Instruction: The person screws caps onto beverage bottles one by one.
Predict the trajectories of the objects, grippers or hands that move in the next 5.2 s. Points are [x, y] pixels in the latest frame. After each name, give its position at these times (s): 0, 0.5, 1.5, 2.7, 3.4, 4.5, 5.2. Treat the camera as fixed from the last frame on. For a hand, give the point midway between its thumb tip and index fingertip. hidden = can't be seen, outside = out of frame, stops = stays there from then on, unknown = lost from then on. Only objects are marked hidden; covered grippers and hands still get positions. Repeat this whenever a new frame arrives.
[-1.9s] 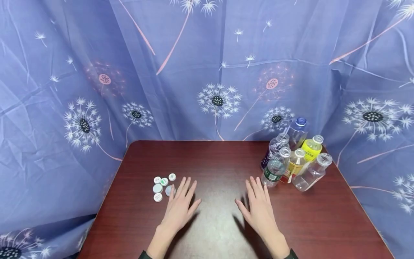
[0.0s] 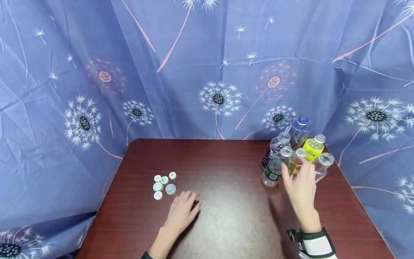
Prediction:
water bottle with green label: [276, 168] [276, 167] [245, 181] [220, 187] stops
white cap with green logo: [164, 180] [164, 180] [164, 180] [164, 180] [167, 179] [204, 166] [222, 170]
left hand: [202, 199] [203, 202] [203, 205] [197, 200] [170, 179] [205, 166] [224, 171]
right hand: [294, 161] [285, 161] [251, 174] [224, 179] stops

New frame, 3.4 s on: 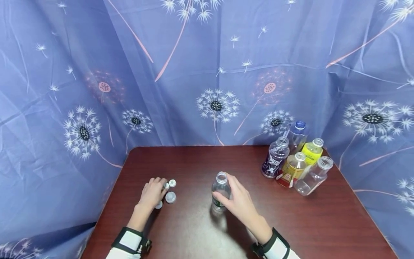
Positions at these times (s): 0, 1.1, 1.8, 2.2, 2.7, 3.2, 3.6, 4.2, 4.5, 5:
white cap with green logo: [166, 186] [203, 172] [221, 175] stops
left hand: [169, 186] [204, 172] [223, 177] [226, 178] stops

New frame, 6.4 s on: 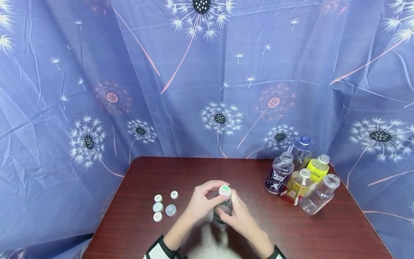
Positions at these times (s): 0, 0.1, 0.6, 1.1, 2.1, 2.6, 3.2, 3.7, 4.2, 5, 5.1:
right hand: [222, 200] [222, 201] [222, 201] [222, 201] [223, 202] [223, 201] [223, 201] [224, 201] [223, 202] [224, 208] [224, 210]

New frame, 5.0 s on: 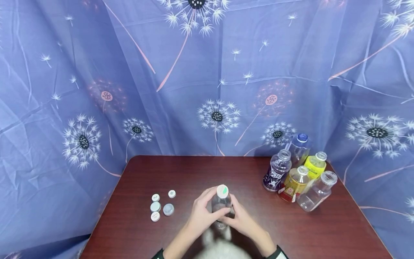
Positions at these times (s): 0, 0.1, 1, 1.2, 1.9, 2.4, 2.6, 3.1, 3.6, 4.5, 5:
water bottle with green label: [221, 209] [221, 209] [213, 199] [206, 191] [184, 169] [173, 159] [169, 156] [165, 154] stops
white cap with green logo: [223, 191] [223, 191] [214, 181] [205, 173] [180, 150] [168, 140] [164, 139] [159, 135] stops
left hand: [229, 198] [228, 198] [218, 190] [209, 183] [185, 160] [172, 151] [168, 148] [164, 146] [159, 147] [196, 183] [214, 206]
right hand: [222, 207] [222, 208] [231, 212] [232, 212] [234, 213] [235, 214] [235, 213] [235, 213] [236, 212] [233, 214] [233, 214]

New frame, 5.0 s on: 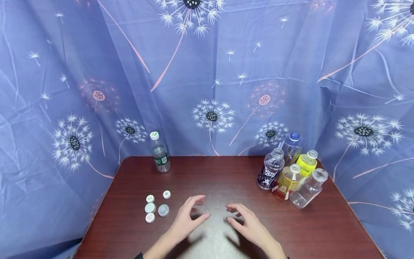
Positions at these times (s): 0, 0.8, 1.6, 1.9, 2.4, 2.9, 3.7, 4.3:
clear wide-mouth bottle: [308, 189] [308, 189] [308, 189] [308, 189] [309, 189] [305, 195] [265, 198] [237, 194]
right hand: [229, 213] [251, 207] [333, 180] [323, 180] [316, 186] [313, 191] [271, 197] [241, 191]

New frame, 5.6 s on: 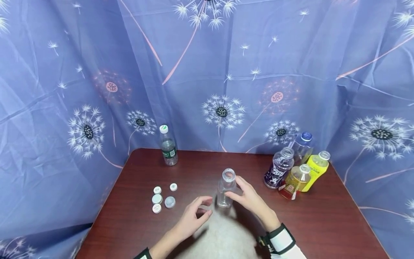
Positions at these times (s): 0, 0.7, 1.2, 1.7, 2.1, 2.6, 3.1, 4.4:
translucent gray cap: [169, 202] [169, 202] [169, 202] [172, 201] [182, 190] [198, 181] [219, 167] [230, 171]
left hand: [214, 205] [212, 204] [179, 199] [175, 202] [186, 189] [202, 180] [221, 167] [234, 172]

